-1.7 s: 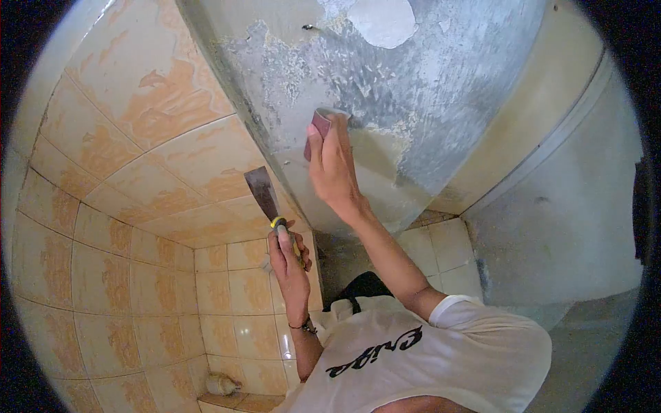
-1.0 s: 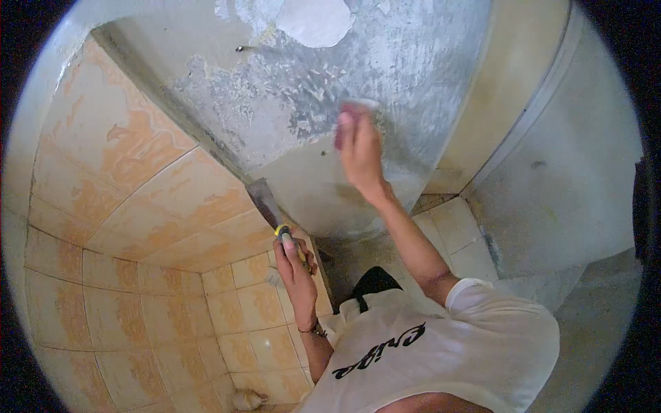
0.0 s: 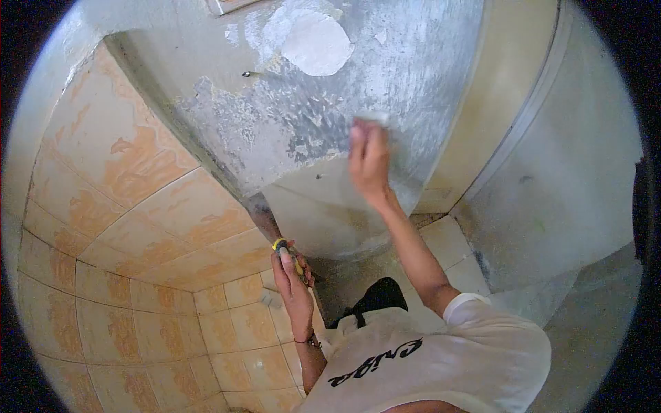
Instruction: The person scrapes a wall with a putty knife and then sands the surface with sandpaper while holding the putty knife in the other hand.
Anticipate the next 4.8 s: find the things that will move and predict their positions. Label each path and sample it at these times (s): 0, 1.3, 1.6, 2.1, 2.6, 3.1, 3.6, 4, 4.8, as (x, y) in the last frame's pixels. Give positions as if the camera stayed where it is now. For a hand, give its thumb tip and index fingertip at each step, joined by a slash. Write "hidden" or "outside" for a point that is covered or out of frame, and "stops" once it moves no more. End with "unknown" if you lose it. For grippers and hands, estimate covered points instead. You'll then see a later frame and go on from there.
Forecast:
putty knife with yellow and grey handle: (275, 236) (272, 240) (269, 238) (258, 242) (256, 245) (254, 254) stops
folded reddish-brown sandpaper: (367, 132) (349, 98) (327, 91) (284, 97) (249, 116) (224, 104) (198, 104) (189, 97) (237, 118)
left hand: (284, 254)/(292, 243) (281, 259)/(291, 247) (277, 257)/(289, 245) (268, 260)/(279, 248) (266, 263)/(276, 251) (263, 269)/(274, 257) (261, 272)/(273, 259) (259, 275)/(270, 261) (264, 275)/(276, 263)
right hand: (357, 128)/(357, 125) (326, 102)/(330, 103) (291, 112)/(299, 110) (259, 122)/(268, 120) (236, 155)/(235, 150) (214, 121)/(218, 119) (188, 132)/(187, 125) (176, 119)/(174, 113) (219, 142)/(227, 137)

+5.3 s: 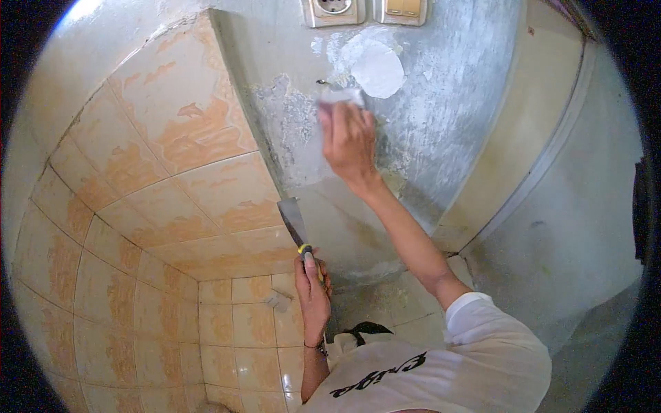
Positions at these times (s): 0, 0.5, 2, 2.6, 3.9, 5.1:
putty knife with yellow and grey handle: (302, 242) (321, 237) (294, 249) (300, 244) (335, 233) (334, 230)
folded reddish-brown sandpaper: (341, 104) (380, 107) (295, 180) (317, 153) (419, 158) (422, 149)
left hand: (308, 257)/(317, 252) (328, 254)/(336, 249) (300, 262)/(310, 259) (306, 257)/(315, 252) (340, 249)/(347, 246) (339, 246)/(347, 242)
right hand: (322, 114)/(329, 114) (363, 116)/(365, 112) (286, 190)/(287, 188) (307, 156)/(309, 157) (401, 157)/(402, 155) (412, 144)/(411, 143)

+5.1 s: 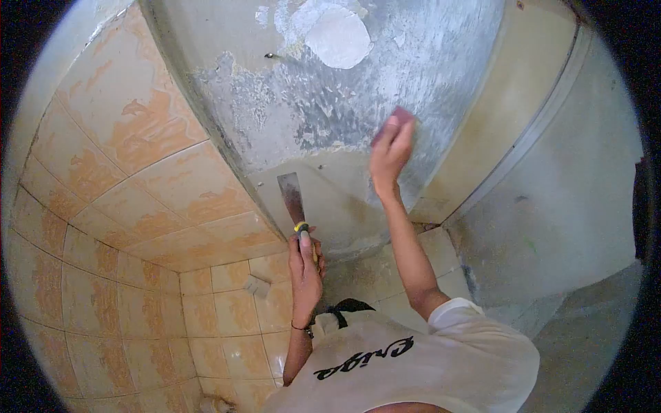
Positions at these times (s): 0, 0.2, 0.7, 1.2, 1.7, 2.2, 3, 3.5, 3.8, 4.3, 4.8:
putty knife with yellow and grey handle: (299, 218) (297, 217) (294, 220) (296, 220) (292, 225) (289, 224) (326, 206) (324, 204) (360, 191) (400, 174) (415, 161)
folded reddish-brown sandpaper: (395, 124) (370, 126) (383, 116) (382, 123) (323, 135) (341, 123) (375, 131) (415, 127) (427, 133) (443, 124) (453, 120)
left hand: (304, 236)/(314, 230) (304, 236)/(313, 229) (301, 238)/(310, 231) (301, 238)/(311, 231) (298, 242)/(308, 236) (295, 240)/(305, 234) (329, 223)/(338, 221) (328, 222)/(337, 218) (362, 211)/(370, 208) (407, 191)/(408, 191) (427, 176)/(422, 177)
right hand: (382, 119)/(382, 118) (362, 124)/(364, 119) (376, 113)/(374, 110) (374, 118)/(375, 120) (308, 141)/(313, 139) (319, 131)/(322, 129) (365, 133)/(369, 130) (408, 124)/(407, 126) (422, 131)/(422, 134) (438, 119)/(435, 115) (449, 118)/(446, 118)

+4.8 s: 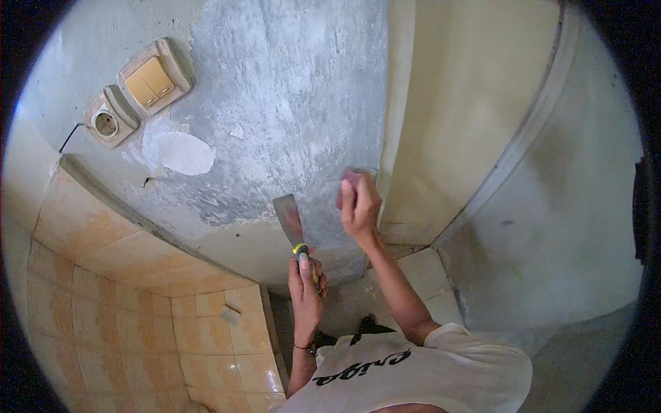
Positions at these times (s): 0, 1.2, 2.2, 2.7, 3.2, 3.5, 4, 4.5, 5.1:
putty knife with yellow and grey handle: (297, 241) (263, 249) (294, 247) (290, 258) (287, 258) (281, 264) (285, 266) (293, 264) (287, 264)
folded reddish-brown sandpaper: (353, 184) (349, 185) (361, 173) (374, 157) (377, 135) (364, 139) (365, 146) (375, 159) (364, 162)
left hand: (303, 259)/(313, 252) (263, 270)/(278, 262) (298, 267)/(309, 260) (295, 276)/(306, 268) (290, 279)/(304, 269) (285, 285)/(300, 275) (286, 288)/(302, 277) stops
right hand: (346, 183)/(348, 180) (342, 178)/(342, 176) (359, 169)/(360, 168) (372, 151)/(372, 148) (366, 129)/(365, 126) (354, 135)/(358, 129) (353, 147)/(355, 143) (367, 156)/(367, 151) (357, 159)/(360, 150)

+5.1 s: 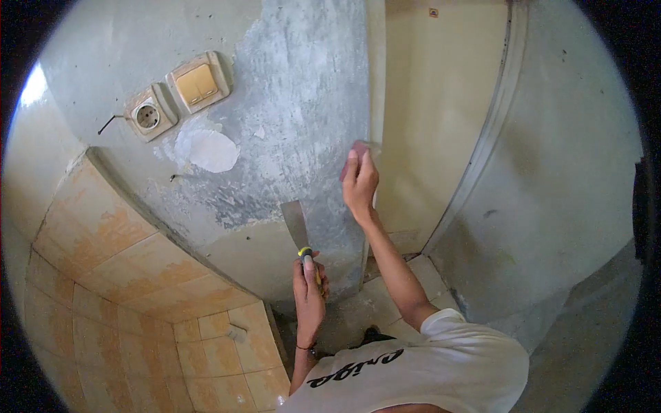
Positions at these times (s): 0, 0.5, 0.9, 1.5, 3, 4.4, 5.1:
putty knife with yellow and grey handle: (303, 244) (309, 238) (324, 229) (321, 235) (271, 261) (264, 273) (262, 277)
folded reddish-brown sandpaper: (357, 157) (355, 155) (359, 153) (361, 155) (318, 207) (313, 222) (314, 218)
left hand: (308, 261)/(318, 254) (314, 253)/(323, 250) (329, 244)/(336, 241) (327, 247)/(334, 246) (273, 277)/(283, 273) (267, 289)/(277, 284) (274, 286)/(276, 286)
right hand: (352, 154)/(353, 149) (349, 152)/(349, 153) (351, 154)/(352, 153) (349, 158)/(351, 158) (314, 201)/(318, 203) (315, 214)/(320, 210) (315, 214)/(316, 213)

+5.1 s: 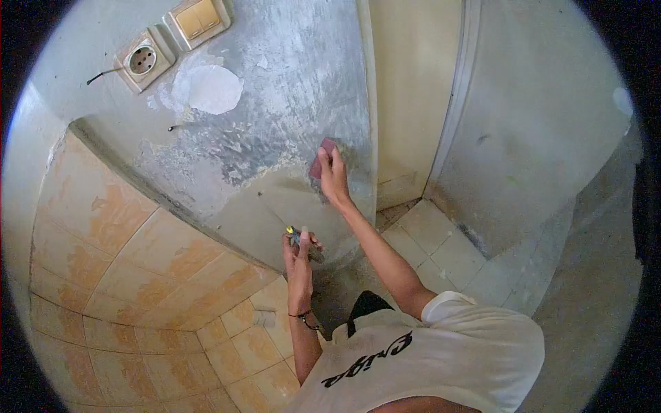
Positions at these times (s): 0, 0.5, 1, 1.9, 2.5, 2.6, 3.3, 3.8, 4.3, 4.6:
folded reddish-brown sandpaper: (324, 156) (332, 153) (329, 151) (328, 161) (336, 167) (335, 164) (330, 150) (326, 150) (316, 170) (307, 175)
left hand: (303, 230)/(304, 233) (312, 225)/(314, 225) (312, 224)/(313, 224) (306, 225)/(308, 226) (314, 226)/(315, 227) (314, 224)/(314, 225) (313, 228)/(311, 227) (312, 230)/(312, 230) (312, 238)/(311, 239) (302, 240)/(301, 240)
right hand: (325, 149)/(325, 152) (326, 147)/(325, 147) (328, 140)/(327, 150) (328, 154)/(327, 158) (335, 157)/(332, 161) (336, 154)/(333, 157) (321, 150)/(321, 146) (318, 154)/(318, 151) (309, 173)/(308, 171) (301, 183)/(300, 176)

